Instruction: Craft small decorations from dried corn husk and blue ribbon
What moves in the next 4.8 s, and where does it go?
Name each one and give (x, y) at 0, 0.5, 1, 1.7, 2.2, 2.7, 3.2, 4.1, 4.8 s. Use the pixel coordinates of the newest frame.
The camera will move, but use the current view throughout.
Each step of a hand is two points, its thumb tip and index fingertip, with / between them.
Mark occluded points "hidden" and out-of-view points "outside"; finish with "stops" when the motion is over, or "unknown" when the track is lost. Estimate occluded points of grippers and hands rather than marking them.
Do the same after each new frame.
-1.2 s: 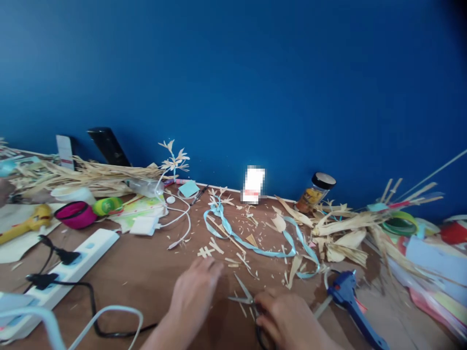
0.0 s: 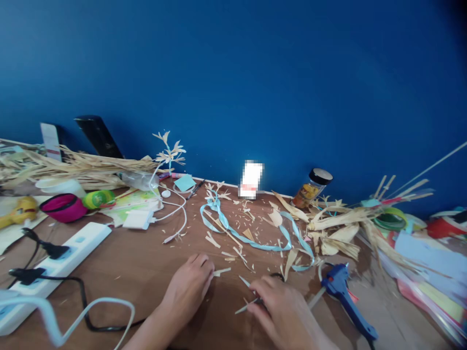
small stack of corn husk strips: (220, 272) (224, 280) (217, 281) (223, 275) (231, 279) (229, 275) (229, 280) (232, 282) (230, 284)
left hand: (209, 270)/(211, 278) (209, 281)/(222, 269) (206, 288)/(215, 276) (218, 279)/(223, 266) (231, 276)/(237, 289) (228, 272)/(228, 280) (230, 275)/(229, 286) (233, 282)/(234, 294) (233, 282)/(231, 296)
right hand: (256, 305)/(251, 295) (239, 289)/(232, 280) (237, 281)/(230, 286) (230, 278)/(229, 285) (231, 282)/(228, 291) (228, 277)/(230, 290) (235, 274)/(232, 276) (234, 272)/(236, 281) (239, 280)/(233, 285)

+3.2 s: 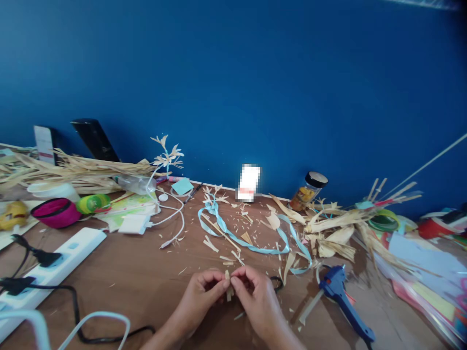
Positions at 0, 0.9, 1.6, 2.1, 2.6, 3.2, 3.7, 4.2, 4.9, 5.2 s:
small stack of corn husk strips: (228, 285) (231, 287) (230, 290) (230, 291) (231, 291) (236, 284) (242, 255) (250, 265) (246, 264) (245, 262)
left hand: (229, 280)/(228, 291) (233, 286)/(233, 299) (232, 286)/(230, 301) (232, 287)/(230, 300) (232, 288)/(231, 301) (238, 279)/(238, 295) (243, 259)/(246, 259) (251, 268)/(253, 276) (250, 264)/(251, 276) (247, 263)/(249, 268)
right hand: (234, 278)/(231, 280) (233, 276)/(235, 285) (238, 284)/(233, 289) (242, 287)/(232, 288) (241, 287)/(234, 291) (259, 268)/(256, 270) (261, 255)/(260, 257) (257, 266)/(250, 251) (254, 268)/(245, 255) (253, 267)/(248, 251)

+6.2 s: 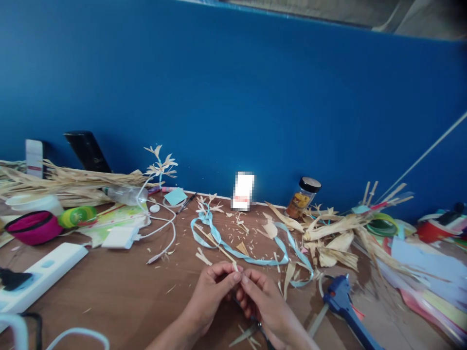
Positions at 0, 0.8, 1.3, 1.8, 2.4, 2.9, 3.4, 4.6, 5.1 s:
small stack of corn husk strips: (237, 270) (239, 270) (237, 269) (237, 271) (238, 272) (244, 282) (246, 281) hidden hidden
short corn husk strip: (204, 257) (204, 257) (204, 257) (204, 257) (204, 257) (204, 257) (204, 257) (201, 257) (219, 253)
left hand: (241, 273)/(243, 276) (241, 271)/(242, 278) (239, 268)/(240, 275) (237, 268)/(237, 271) (241, 272)/(239, 276) (247, 280)/(246, 289) (247, 280)/(251, 286) outside outside
right hand: (242, 274)/(240, 288) (242, 274)/(242, 286) (240, 274)/(238, 287) (240, 277)/(237, 290) (247, 272)/(244, 264) (251, 273)/(247, 280) (251, 271)/(246, 274) (211, 261)/(210, 262) (204, 260)/(203, 263)

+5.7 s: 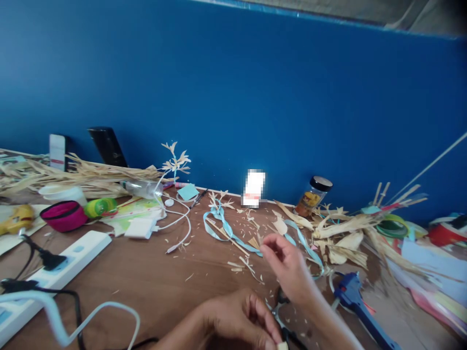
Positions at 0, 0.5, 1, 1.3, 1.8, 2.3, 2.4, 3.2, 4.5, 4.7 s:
small stack of corn husk strips: (282, 345) (251, 257) (256, 266) stops
short corn husk strip: (259, 240) (273, 258) (259, 269) stops
left hand: (274, 349)/(280, 343) (253, 259)/(252, 259) (257, 263)/(259, 263) (257, 262)/(259, 261) (258, 263)/(260, 269) (257, 262)/(256, 265) (256, 262)/(256, 265) (258, 266)/(259, 270) (256, 263)/(256, 265) (258, 265)/(259, 265)
right hand: (263, 246)/(261, 246) (273, 262)/(271, 261) (261, 268)/(260, 272) (259, 269)/(258, 274) (260, 269)/(258, 274) (258, 272)/(257, 275) (258, 272)/(258, 276) (261, 268)/(260, 271) stops

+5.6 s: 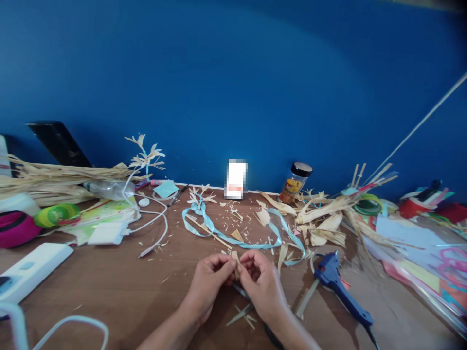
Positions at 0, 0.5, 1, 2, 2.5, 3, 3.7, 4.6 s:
short corn husk strip: (236, 262) (233, 265) (232, 263) (257, 247) (238, 260) (240, 258) (236, 261) (242, 259)
left hand: (238, 261)/(237, 266) (232, 255)/(232, 259) (231, 254)/(231, 259) (231, 254)/(228, 256) (235, 259)/(231, 263) (234, 256)/(234, 259) stops
right hand: (239, 263)/(240, 264) (242, 261)/(240, 265) (238, 264)/(240, 271) (258, 250)/(255, 249) (238, 265)/(237, 270) (242, 260)/(242, 270) (241, 263)/(241, 274) (245, 258)/(244, 251)

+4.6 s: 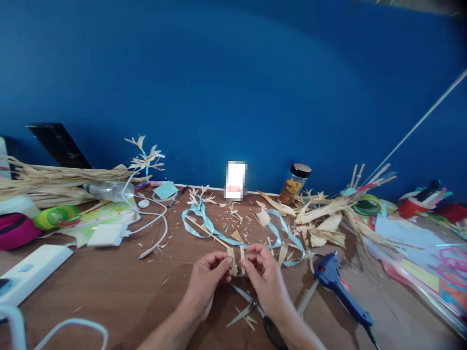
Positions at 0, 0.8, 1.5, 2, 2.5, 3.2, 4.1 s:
short corn husk strip: (242, 260) (237, 260) (233, 257) (235, 259) (234, 260) (240, 258) (235, 271)
left hand: (235, 258)/(234, 260) (239, 263)/(240, 267) (236, 260)/(239, 258) (237, 261)/(239, 262) (236, 258)/(241, 258) (236, 258)/(238, 258) (236, 259)/(233, 272)
right hand: (245, 258)/(244, 252) (242, 265)/(242, 269) (242, 267)/(233, 257) (241, 266)/(236, 269) (238, 265)/(235, 271) (240, 260)/(241, 267) (237, 266)/(238, 276)

